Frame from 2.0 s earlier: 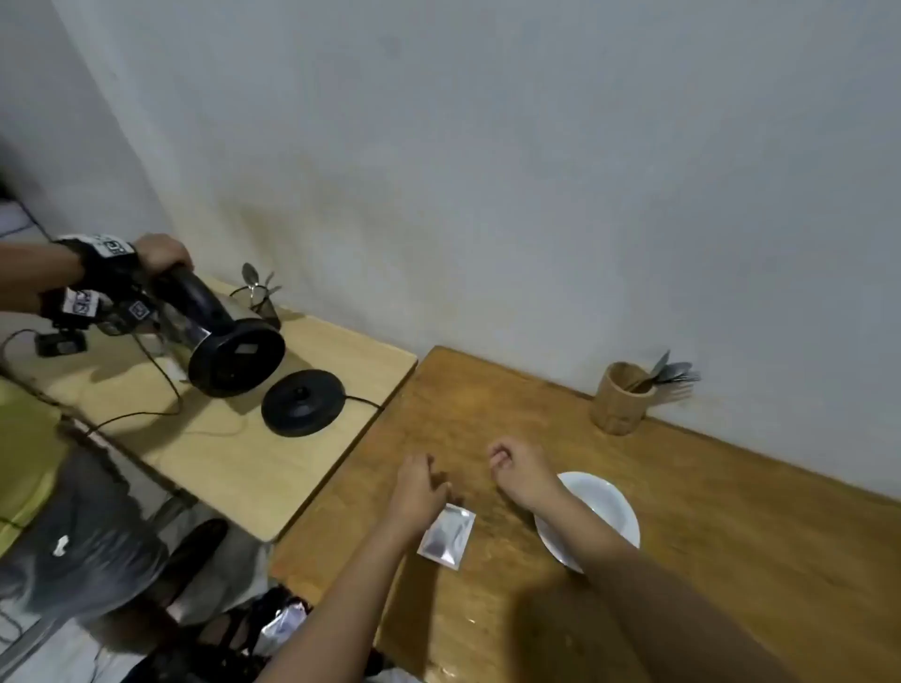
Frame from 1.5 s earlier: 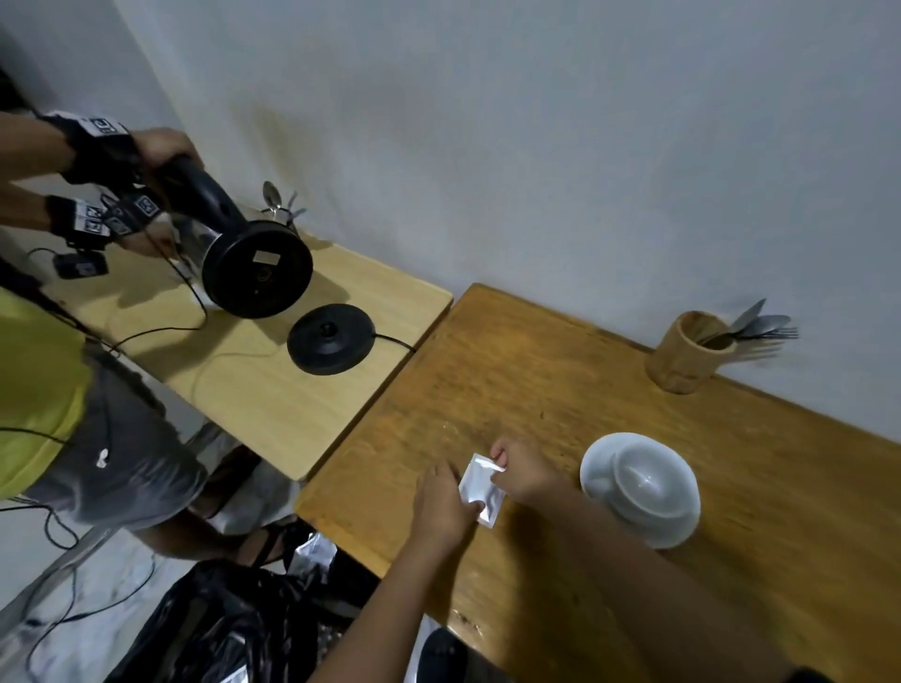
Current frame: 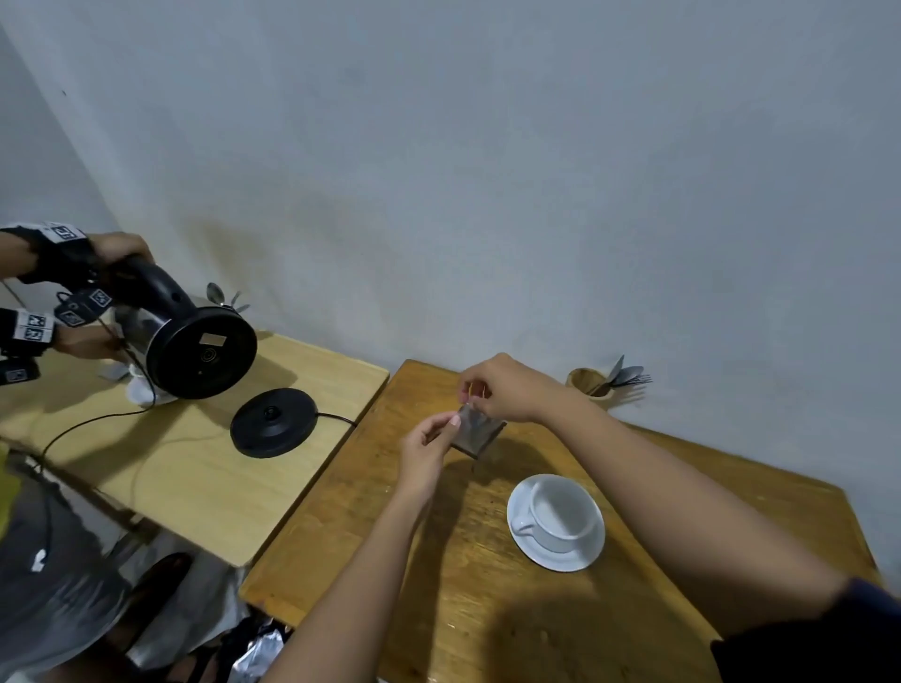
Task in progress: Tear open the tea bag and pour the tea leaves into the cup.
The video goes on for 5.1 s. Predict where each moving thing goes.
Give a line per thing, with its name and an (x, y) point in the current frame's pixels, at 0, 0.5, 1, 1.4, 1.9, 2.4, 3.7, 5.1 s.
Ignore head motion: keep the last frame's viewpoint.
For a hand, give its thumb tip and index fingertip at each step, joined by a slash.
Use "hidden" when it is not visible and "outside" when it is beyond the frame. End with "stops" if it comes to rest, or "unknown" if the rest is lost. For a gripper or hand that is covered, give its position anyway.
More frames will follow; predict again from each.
silver foil tea sachet: (477, 430) (489, 430) (487, 418) (477, 411) (446, 399) (419, 399) (548, 425) (592, 495)
torn foil sachet strip: hidden hidden hidden hidden (473, 388) (478, 463) hidden hidden
left hand: (460, 420)/(463, 414) (476, 411)/(484, 409) (481, 394)/(490, 397) (468, 385)/(476, 381) (438, 368)/(448, 376) (407, 373)/(414, 373) (533, 404)/(534, 399) (534, 510)/(540, 497)
right hand: (473, 399)/(463, 402) (486, 395)/(484, 400) (496, 386)/(492, 398) (497, 390)/(484, 392) (489, 392)/(481, 396) (498, 442)/(480, 440) (549, 446)/(549, 445) (613, 486)/(608, 495)

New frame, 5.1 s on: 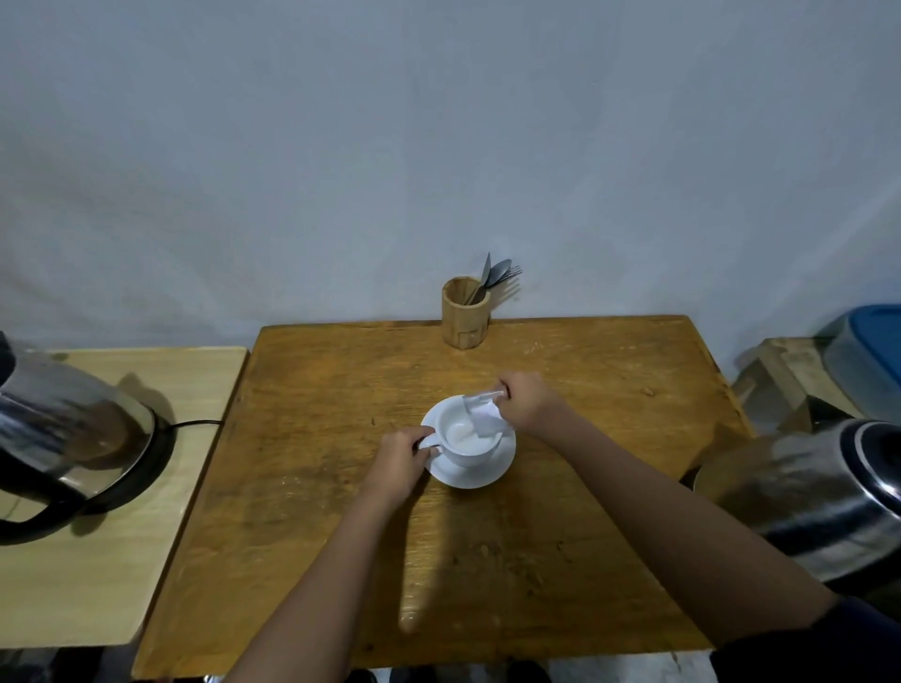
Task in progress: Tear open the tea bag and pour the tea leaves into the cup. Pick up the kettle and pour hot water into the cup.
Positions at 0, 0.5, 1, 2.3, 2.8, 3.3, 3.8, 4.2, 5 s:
silver foil tea sachet: (484, 413) (467, 419) (469, 425) (472, 409) (385, 461) (355, 541) (361, 542) (351, 532) (351, 532)
left hand: (436, 447)/(439, 431) (439, 448)/(435, 428) (437, 450)/(439, 435) (431, 435)/(434, 424) (360, 460)/(365, 457) (331, 546)/(337, 533) (343, 555)/(341, 525) (345, 565)/(341, 530) (420, 442)/(420, 444)
right hand: (502, 394)/(499, 406) (477, 409)/(460, 399) (477, 416)/(468, 412) (480, 396)/(471, 395) (386, 449)/(388, 453) (382, 537)/(374, 527) (382, 563)/(375, 549) (406, 564)/(393, 518) outside

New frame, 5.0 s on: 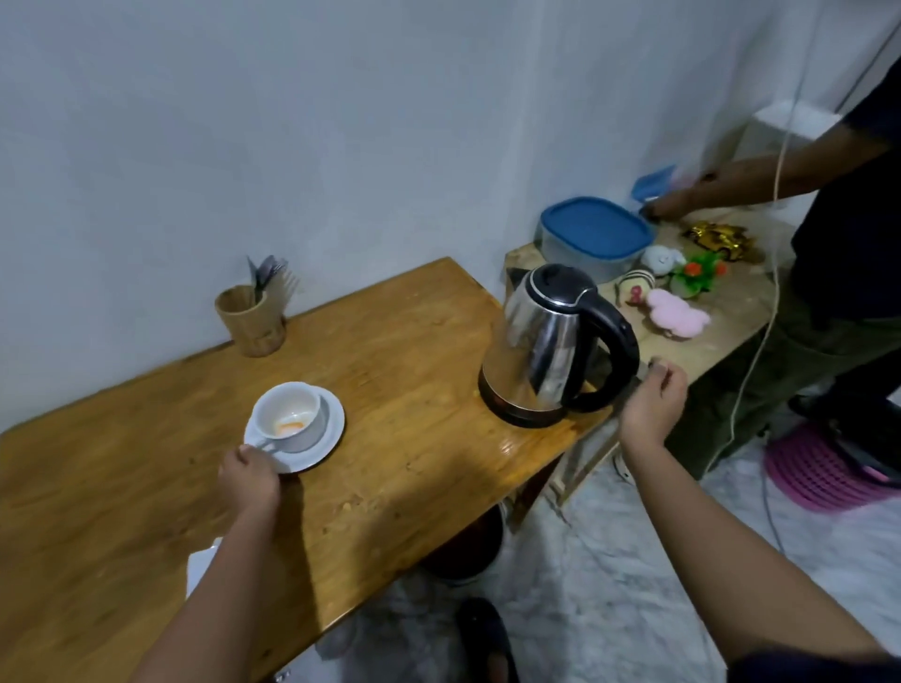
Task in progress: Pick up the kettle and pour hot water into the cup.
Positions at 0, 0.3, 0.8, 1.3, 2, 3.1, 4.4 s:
steel electric kettle with black handle: (549, 348) (548, 345) (540, 333) (444, 296) (358, 347) (356, 339) (366, 340)
left hand: (241, 447)/(248, 452) (247, 442)/(255, 444) (250, 436)/(261, 444) (254, 437)/(263, 441) (254, 436)/(271, 438) (252, 434)/(265, 434) (251, 434)/(264, 434)
right hand: (663, 364)/(649, 362) (648, 324)/(611, 342) (629, 302)/(609, 318) (509, 209)/(507, 244) (337, 255)/(358, 271) (293, 268)/(321, 288) (301, 264)/(329, 286)

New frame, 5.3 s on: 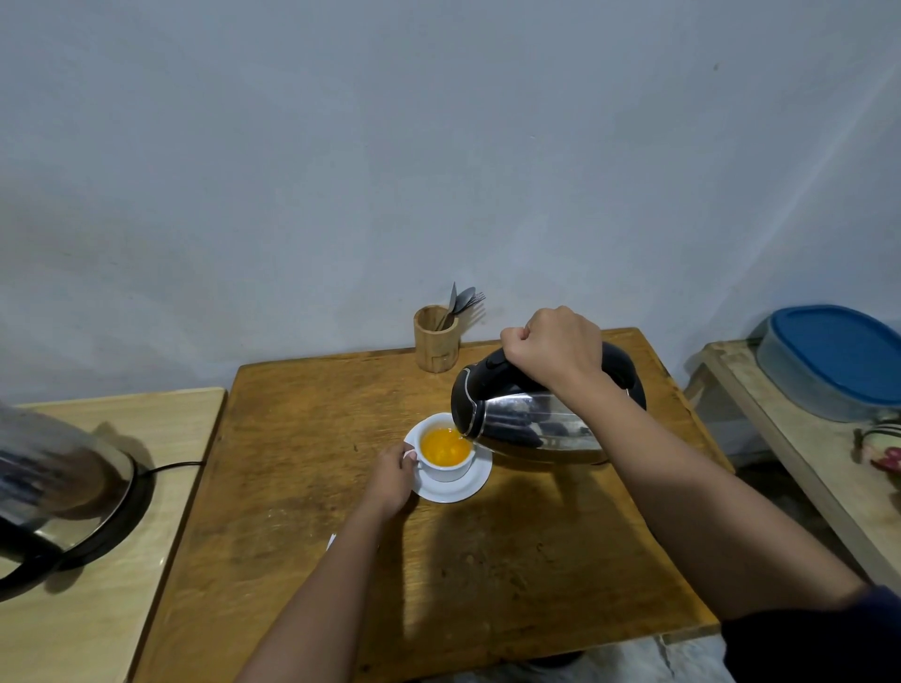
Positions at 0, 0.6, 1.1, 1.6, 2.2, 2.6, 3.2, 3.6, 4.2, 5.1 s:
steel electric kettle with black handle: (543, 411) (542, 409) (542, 407) (545, 412) (639, 419) (749, 453) (767, 481) (768, 486) stops
right hand: (516, 327)/(536, 356) (511, 326)/(533, 354) (509, 323)/(532, 352) (534, 329)/(553, 359) (756, 374)/(730, 395) outside/(891, 481) outside outside outside outside

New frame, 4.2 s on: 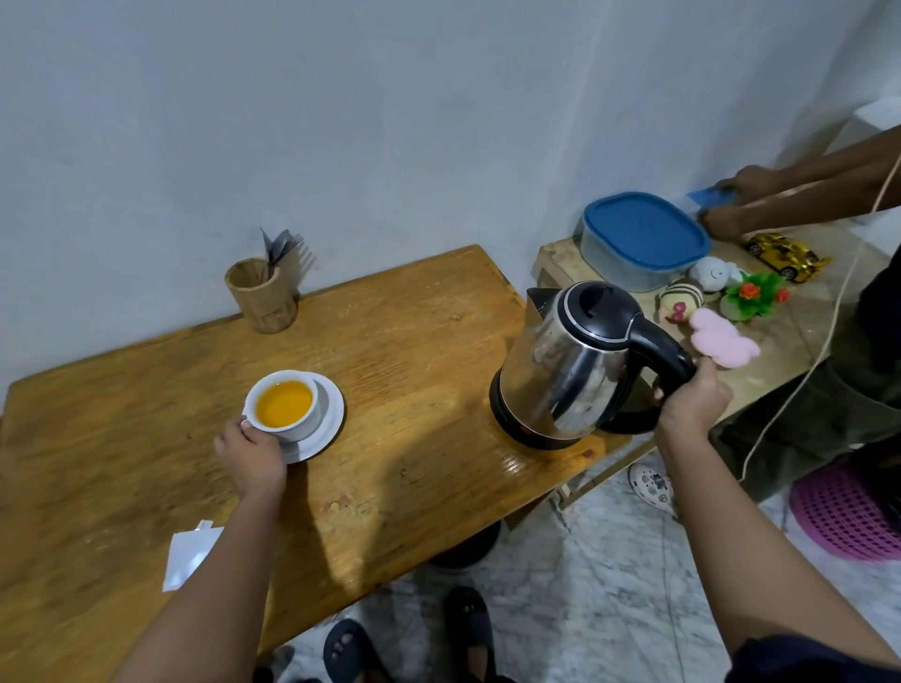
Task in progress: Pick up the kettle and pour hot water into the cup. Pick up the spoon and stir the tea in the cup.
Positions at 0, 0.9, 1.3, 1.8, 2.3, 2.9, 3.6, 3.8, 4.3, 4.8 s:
steel electric kettle with black handle: (574, 363) (571, 364) (553, 346) stops
metal spoon: hidden hidden hidden hidden hidden (251, 240) (243, 281) (292, 350) (293, 367) (265, 385)
left hand: (242, 423)/(245, 421) (244, 423)/(243, 421) (240, 422)/(246, 423) (242, 417)/(257, 415) (243, 420)/(257, 417) stops
right hand: (699, 361)/(688, 371) (685, 341)/(669, 355) (564, 243)/(555, 249) (291, 290)/(287, 299) (260, 267)/(274, 277) (241, 252)/(241, 262) (258, 274)/(262, 284) (306, 338)/(304, 349) (296, 347)/(290, 346) (260, 377)/(263, 385)

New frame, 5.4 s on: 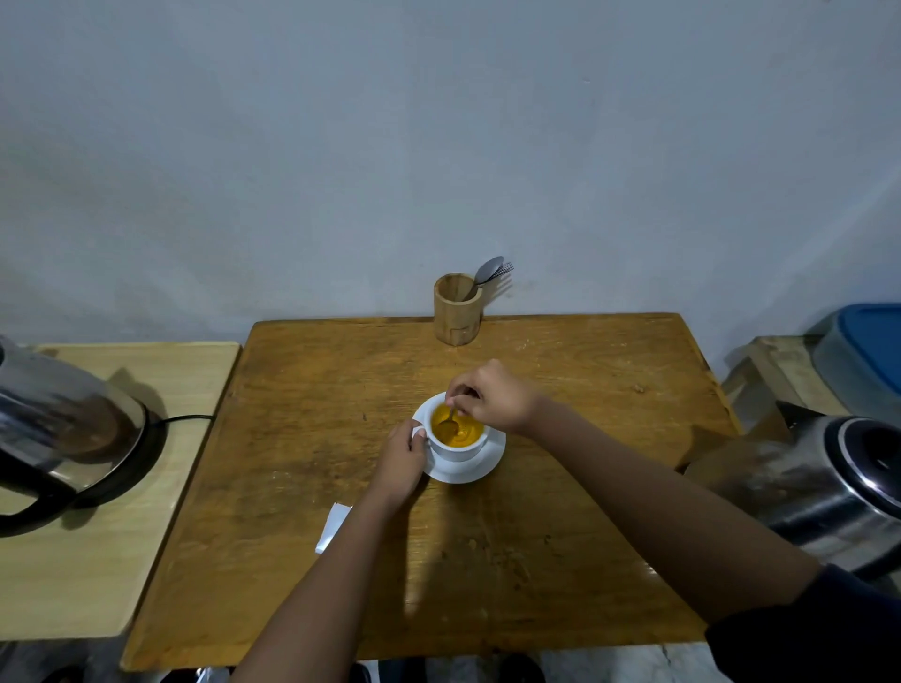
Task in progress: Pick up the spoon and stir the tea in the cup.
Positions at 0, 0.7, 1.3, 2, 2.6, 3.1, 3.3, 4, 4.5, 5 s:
metal spoon: (453, 413) (454, 415) (459, 417) (464, 412) (460, 407) (456, 403) (464, 404) (476, 394) (525, 361) (559, 431)
right hand: (451, 396)/(446, 403) (451, 396)/(448, 402) (455, 393)/(453, 395) (460, 391)/(459, 392) (456, 381)/(457, 385) (451, 383)/(453, 389) (462, 382)/(463, 388) (482, 390)/(479, 393) (564, 358)/(559, 354) (575, 456)/(575, 452)

